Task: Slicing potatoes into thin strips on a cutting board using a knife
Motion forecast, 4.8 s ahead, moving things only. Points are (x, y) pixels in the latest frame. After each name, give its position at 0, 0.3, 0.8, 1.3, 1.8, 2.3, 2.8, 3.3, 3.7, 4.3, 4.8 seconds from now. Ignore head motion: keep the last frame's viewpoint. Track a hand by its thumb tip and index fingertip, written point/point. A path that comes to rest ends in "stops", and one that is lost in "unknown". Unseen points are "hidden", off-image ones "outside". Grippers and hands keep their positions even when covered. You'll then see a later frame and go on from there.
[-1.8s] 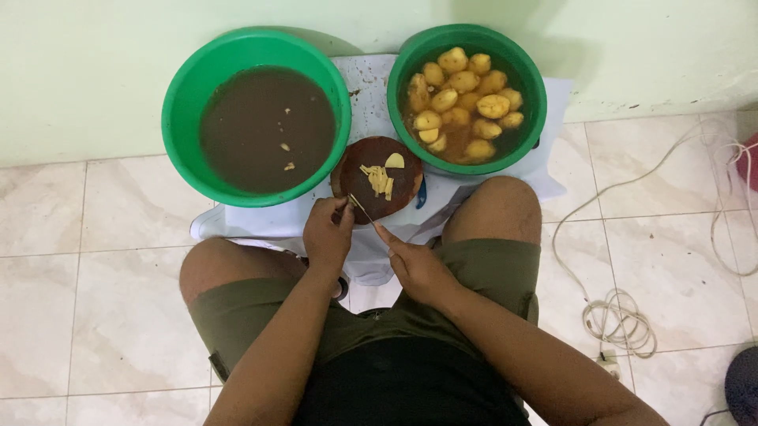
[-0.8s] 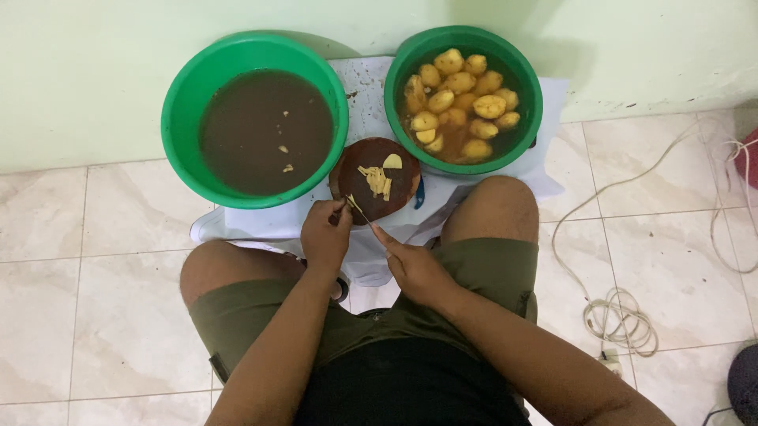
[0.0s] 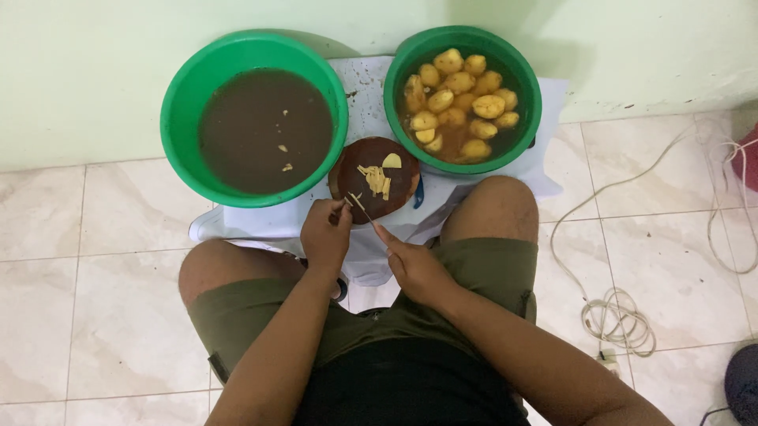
kitchen knife: (371, 220) (368, 223) (368, 224) (369, 221) (368, 224) (383, 213) (394, 215) (396, 224) (406, 226) (404, 229) (396, 221)
small potato slice remnant: (347, 201) (348, 201) (347, 203) (348, 203) (349, 204) (368, 191) hidden hidden hidden hidden hidden
half-moon potato slice: (392, 161) (392, 161) (392, 161) (392, 161) (392, 161) (392, 161) (392, 161) (392, 161) (398, 170) (372, 163) (349, 210)
left hand: (345, 208)/(342, 207) (344, 208)/(341, 208) (345, 209)/(343, 209) (345, 209)/(342, 208) (343, 208)/(340, 209) (350, 201)/(347, 202) (353, 213)/(351, 192) (378, 215)/(379, 198) (395, 171)/(390, 170) (376, 164)/(373, 157) (342, 216)/(338, 209)
right hand: (395, 254)/(373, 224) (391, 254)/(371, 228) (390, 255)/(371, 229) (393, 254)/(373, 224) (390, 257)/(371, 230) (403, 250)/(387, 220) (403, 247)/(395, 229) (410, 252)/(398, 227) (423, 268)/(414, 239) (422, 264)/(411, 241) (406, 245)/(396, 217)

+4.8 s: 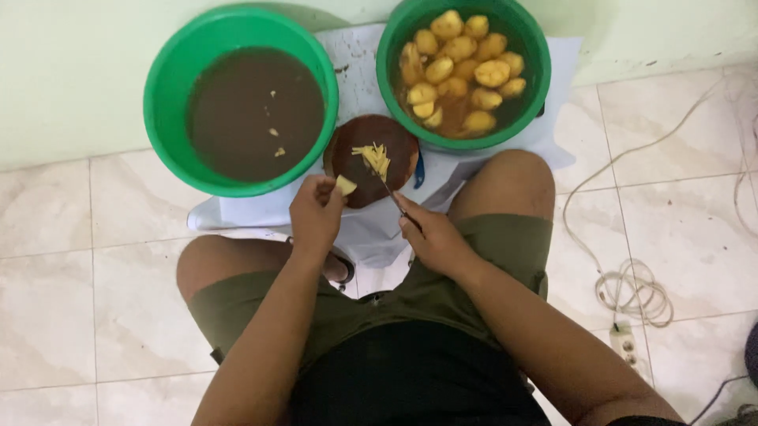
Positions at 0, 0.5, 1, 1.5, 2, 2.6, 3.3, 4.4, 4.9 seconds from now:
kitchen knife: (393, 196) (377, 195) (377, 196) (374, 193) (376, 195) (374, 196) (373, 199) stops
left hand: (338, 192)/(334, 186) (351, 186)/(343, 171) (354, 190)/(346, 177) (354, 187)/(347, 175) (353, 187)/(347, 175) (351, 188)/(346, 174) (349, 186)/(346, 174) stops
right hand: (404, 221)/(393, 193) (399, 228)/(380, 196) (401, 231)/(381, 197) (399, 228)/(378, 194) (398, 231)/(379, 198) (395, 232)/(377, 198) stops

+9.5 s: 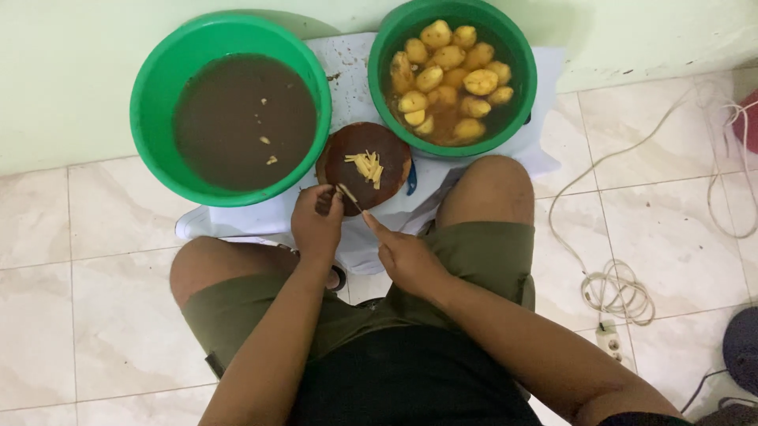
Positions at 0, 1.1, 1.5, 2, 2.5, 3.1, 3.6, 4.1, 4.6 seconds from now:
kitchen knife: (361, 211) (383, 199) (405, 197) (441, 211) (466, 194) (467, 182) (477, 175) (483, 180) (473, 183)
peeled potato chunk: (415, 117) (415, 117) (415, 117) (415, 117) (415, 117) (415, 117) (422, 113) (428, 109) (380, 200)
left hand: (338, 198)/(331, 191) (357, 186)/(354, 184) (375, 210)/(381, 188) (367, 192)/(360, 175) (365, 176)/(360, 175) (393, 170)/(380, 145) (412, 132)/(412, 134) (426, 118)/(418, 100) (374, 208)/(372, 187)
right hand: (384, 247)/(365, 214) (404, 234)/(388, 200) (421, 222)/(412, 200) (461, 247)/(449, 214) (473, 223)/(469, 193) (477, 225)/(476, 193) (487, 218)/(485, 186) (492, 218)/(487, 187) (485, 217)/(472, 214)

